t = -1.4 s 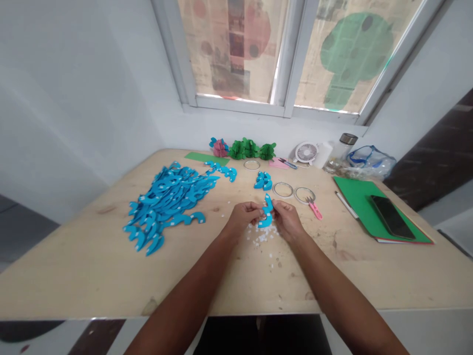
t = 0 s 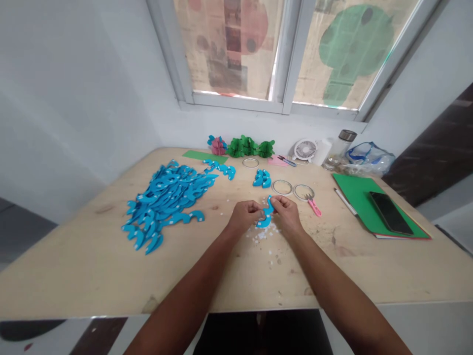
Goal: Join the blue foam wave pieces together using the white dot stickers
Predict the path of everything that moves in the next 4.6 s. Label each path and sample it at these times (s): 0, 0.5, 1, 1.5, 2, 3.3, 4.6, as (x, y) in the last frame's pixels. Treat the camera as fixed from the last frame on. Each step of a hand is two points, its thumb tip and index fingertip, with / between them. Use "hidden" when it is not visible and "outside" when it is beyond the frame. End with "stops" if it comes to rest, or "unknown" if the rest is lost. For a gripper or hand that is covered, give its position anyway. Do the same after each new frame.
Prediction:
blue foam wave piece: (267, 213) (268, 214) (266, 212) (267, 213) (268, 213) (263, 206) (261, 205)
left hand: (264, 216)/(264, 216) (264, 216)/(265, 216) (264, 214)/(264, 214) (264, 215)/(265, 215) (265, 215)/(264, 216) (261, 208)/(260, 208) (261, 206)/(258, 205)
right hand: (271, 200)/(270, 202) (272, 200)/(271, 204) (269, 202)/(268, 203) (268, 203)/(268, 204) (269, 202)/(268, 204) (265, 205)/(263, 208) (264, 207)/(260, 210)

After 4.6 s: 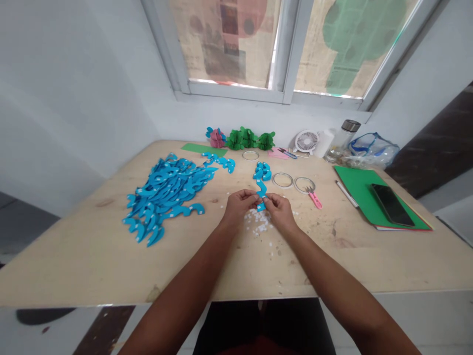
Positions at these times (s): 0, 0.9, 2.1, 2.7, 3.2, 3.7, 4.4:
right hand: (264, 199)/(260, 202) (265, 198)/(264, 202) (267, 197)/(266, 201) (271, 194)/(270, 199) stops

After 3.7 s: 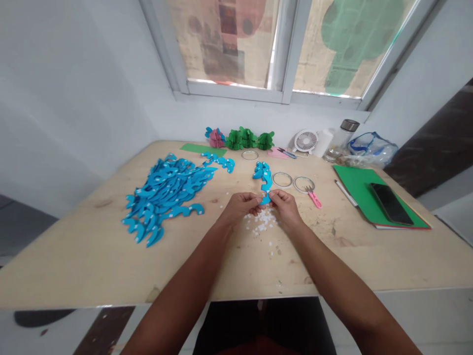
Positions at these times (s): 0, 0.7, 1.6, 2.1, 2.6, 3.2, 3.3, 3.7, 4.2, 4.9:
blue foam wave piece: (265, 191) (266, 190) (266, 191) (263, 190) (263, 191) (261, 194) (260, 195) (252, 199) (261, 200) (262, 201)
left hand: (266, 204)/(262, 205) (266, 203)/(263, 204) (260, 201)/(261, 206) (259, 200)/(261, 205) (259, 201)/(261, 209) (258, 193)/(257, 188) (258, 192)/(257, 187) (252, 191)/(254, 192) (259, 199)/(262, 200) (260, 201)/(264, 204)
right hand: (270, 194)/(268, 198) (270, 193)/(269, 197) (269, 193)/(268, 198) (268, 196)/(265, 198) (268, 197)/(265, 198) (266, 198)/(264, 200) (264, 199)/(262, 203) (260, 203)/(258, 204) (266, 199)/(261, 195) (265, 200)/(259, 200)

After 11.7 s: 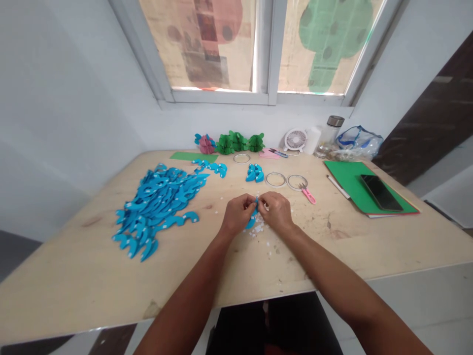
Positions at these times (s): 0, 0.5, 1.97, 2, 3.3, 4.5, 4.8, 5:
blue foam wave piece: (253, 213) (251, 211) (253, 210) (254, 210) (259, 206) (255, 197) stops

